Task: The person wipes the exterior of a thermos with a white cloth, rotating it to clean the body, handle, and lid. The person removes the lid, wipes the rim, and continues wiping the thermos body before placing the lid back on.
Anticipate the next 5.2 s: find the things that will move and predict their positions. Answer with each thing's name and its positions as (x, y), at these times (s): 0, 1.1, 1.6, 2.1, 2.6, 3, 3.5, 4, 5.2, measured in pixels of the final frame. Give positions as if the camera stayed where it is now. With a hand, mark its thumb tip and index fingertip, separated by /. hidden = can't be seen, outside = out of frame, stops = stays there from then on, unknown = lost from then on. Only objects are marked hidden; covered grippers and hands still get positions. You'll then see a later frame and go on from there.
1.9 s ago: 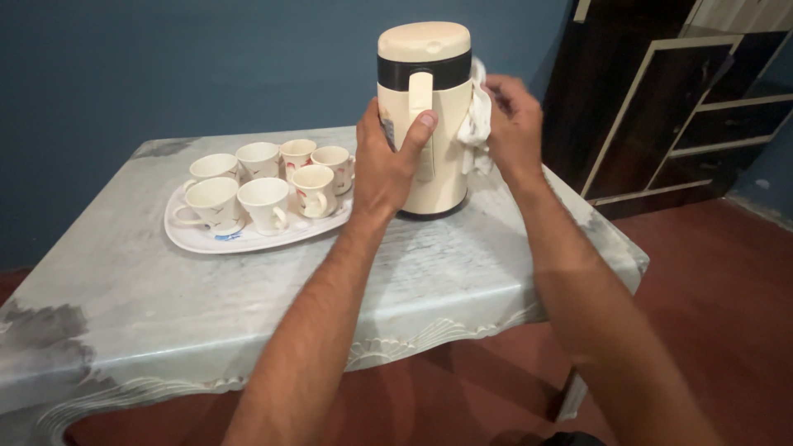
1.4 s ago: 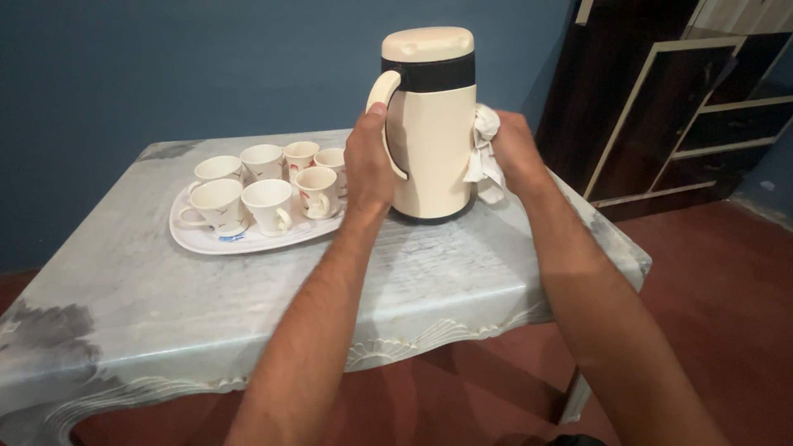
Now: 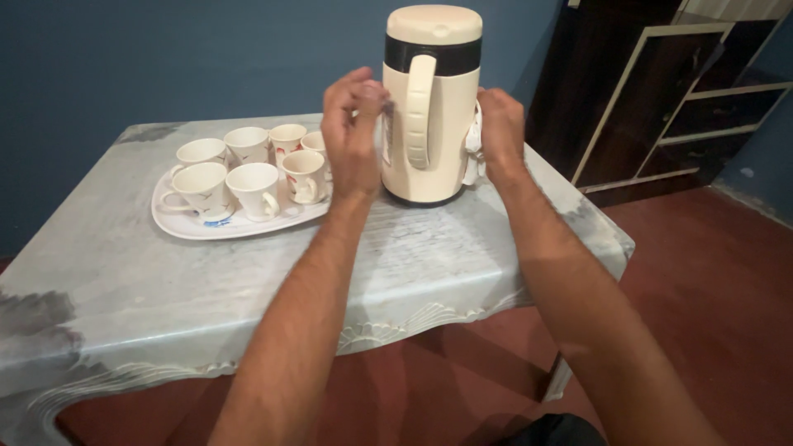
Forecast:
cream thermos with black band: (430, 109) (424, 106) (423, 111) (420, 108) (417, 107) (414, 105) (418, 108) (445, 111) (425, 110)
white cloth: (473, 144) (475, 150) (474, 171) (479, 159) (476, 96) (464, 71) (474, 76) (499, 91) (433, 0)
left hand: (370, 92)/(383, 97) (426, 130)/(367, 82) (430, 147)/(356, 80) (437, 143)/(369, 82) (446, 151)/(368, 80) (450, 151)/(362, 77) (445, 151)/(368, 84) (445, 143)/(394, 85) (446, 131)/(363, 72)
right hand: (478, 89)/(468, 107) (490, 104)/(469, 111) (458, 110)/(442, 119) (470, 121)/(456, 127) (476, 88)/(481, 49) (440, 97)/(445, 72) (430, 88)/(459, 54) (512, 74)/(492, 70) (402, 44)/(385, 8)

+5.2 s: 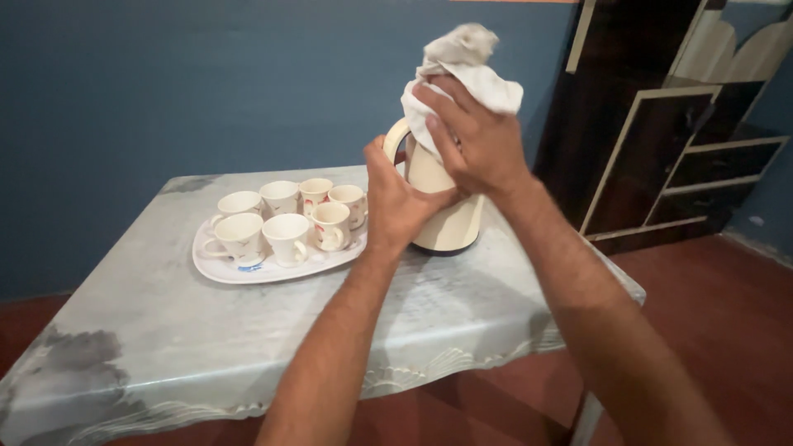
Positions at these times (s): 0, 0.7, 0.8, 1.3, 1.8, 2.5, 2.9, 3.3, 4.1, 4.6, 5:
white cloth: (458, 84) (430, 95) (419, 95) (408, 109) (427, 113) (433, 127) (467, 138) (475, 154) (523, 171) stops
left hand: (469, 188)/(395, 138) (469, 192)/(391, 137) (469, 192)/(390, 138) (469, 192)/(392, 141) (452, 190)/(388, 140) (441, 194)/(406, 127) (417, 171)/(407, 152) (437, 172)/(411, 148) (459, 198)/(415, 144) (464, 200)/(421, 144) (466, 203)/(423, 146)
right hand: (432, 118)/(418, 90) (424, 77)/(415, 88) (420, 71)/(414, 78) (415, 115)/(401, 94) (450, 172)/(414, 148) (441, 159)/(455, 128) (488, 140)/(509, 110) (472, 154)/(499, 121) (506, 149)/(477, 153) (460, 154)/(469, 145) (485, 153)/(480, 151)

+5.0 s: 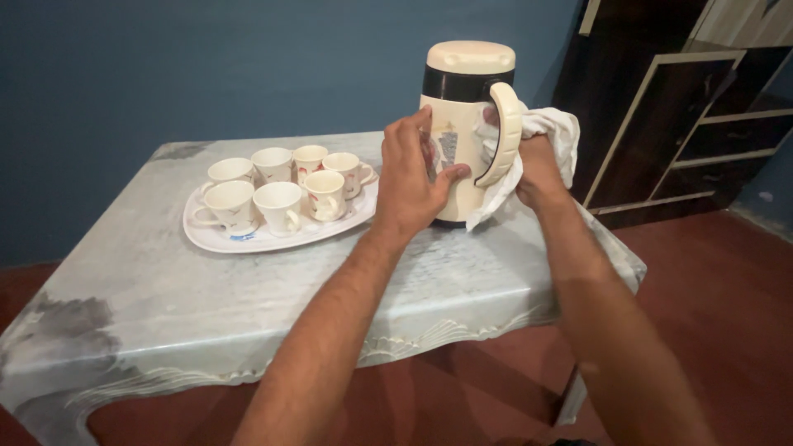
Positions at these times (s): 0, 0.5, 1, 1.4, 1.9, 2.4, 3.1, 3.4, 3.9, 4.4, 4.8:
white cloth: (530, 146) (522, 157) (515, 164) (511, 165) (526, 162) (566, 138) (470, 63) (499, 71) (502, 49) (468, 106) (453, 104)
left hand: (468, 172)/(425, 110) (483, 159)/(430, 126) (469, 157)/(444, 151) (453, 157)/(437, 145) (476, 154)/(408, 119) (478, 159)/(412, 123) (478, 161)/(410, 123) (477, 161)/(411, 121) (481, 162)/(412, 120) (469, 170)/(404, 119) (480, 170)/(403, 98)
right hand: (490, 119)/(484, 118) (477, 156)/(477, 141) (481, 153)/(477, 144) (489, 150)/(475, 145) (507, 127)/(487, 126) (587, 79)/(569, 75) (409, 38)/(423, 64) (451, 30)/(455, 55) (458, 40)/(473, 34) (459, 127)/(483, 41) (469, 90)/(461, 40)

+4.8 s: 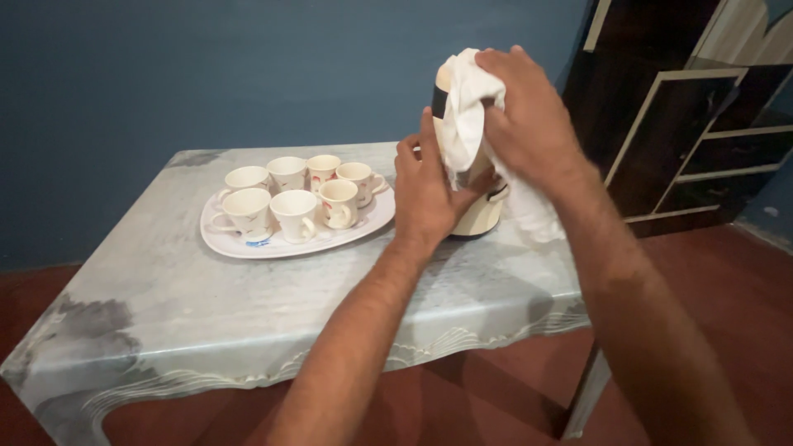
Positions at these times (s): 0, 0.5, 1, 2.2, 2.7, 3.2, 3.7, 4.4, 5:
white cloth: (473, 118) (476, 105) (489, 119) (492, 139) (491, 167) (501, 193) (520, 200) (524, 212) (509, 223)
left hand: (498, 181)/(424, 112) (501, 177)/(408, 115) (495, 183)/(427, 119) (495, 181)/(436, 116) (464, 167)/(428, 117) (465, 167)/(425, 115) (499, 177)/(409, 115) (473, 185)/(465, 171) (469, 163)/(450, 153)
right hand: (489, 105)/(483, 58) (469, 67)/(471, 73) (503, 104)/(496, 59) (480, 80)/(466, 68) (516, 162)/(503, 92) (523, 215)/(502, 178) (530, 140)/(519, 130) (523, 178)/(530, 168) (523, 229)/(516, 220)

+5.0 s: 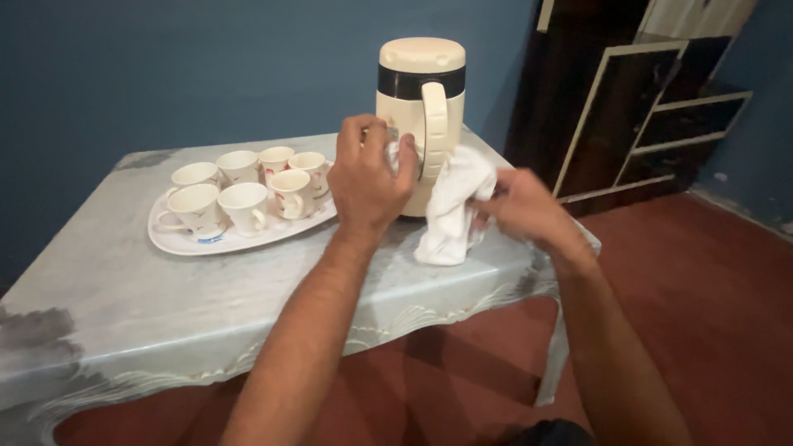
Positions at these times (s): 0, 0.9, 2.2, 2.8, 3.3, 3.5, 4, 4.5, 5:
white cloth: (454, 198) (450, 147) (452, 171) (461, 187) (463, 153) (467, 118) (466, 143) (458, 104) (457, 174)
left hand: (409, 142)/(390, 133) (427, 150)/(362, 104) (439, 165)/(371, 107) (434, 157)/(365, 105) stops
right hand: (469, 204)/(463, 196) (486, 106)/(464, 113) (470, 119)/(448, 121) (458, 158)/(453, 158) (467, 118)/(457, 113) (470, 122)/(465, 115) (468, 118)/(475, 116) (452, 124)/(462, 85) (459, 123)/(431, 124)

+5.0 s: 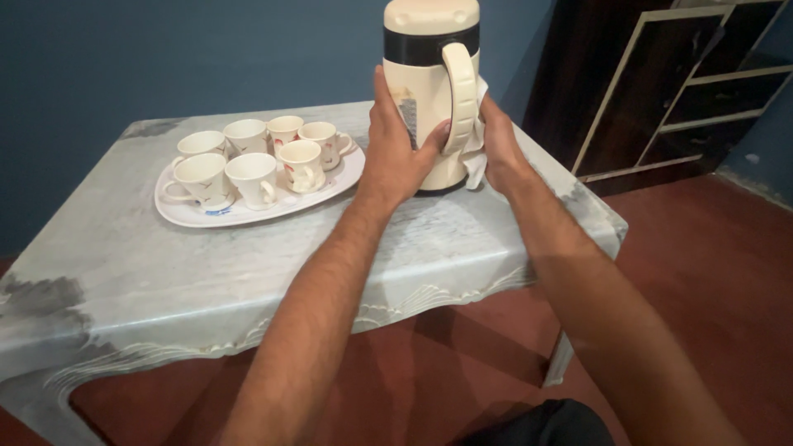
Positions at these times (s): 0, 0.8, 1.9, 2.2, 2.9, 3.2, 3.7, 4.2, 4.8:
white cloth: (476, 146) (475, 145) (494, 111) (488, 109) (452, 113) (462, 120) (464, 130) (463, 132) (468, 135)
left hand: (452, 128)/(375, 67) (453, 129)/(375, 66) (449, 125)/(363, 61) (444, 127)/(422, 63) (416, 120)/(405, 122) (431, 119)/(424, 93) (430, 127)/(426, 132) (439, 142)/(428, 144) (427, 105)/(381, 71)
right hand: (480, 89)/(449, 91) (480, 92)/(451, 94) (513, 81)/(486, 72) (495, 94)/(475, 74) (472, 90)/(492, 92) (462, 99)/(477, 99) (479, 89)/(482, 101) (494, 75)/(472, 113) (485, 79)/(459, 98)

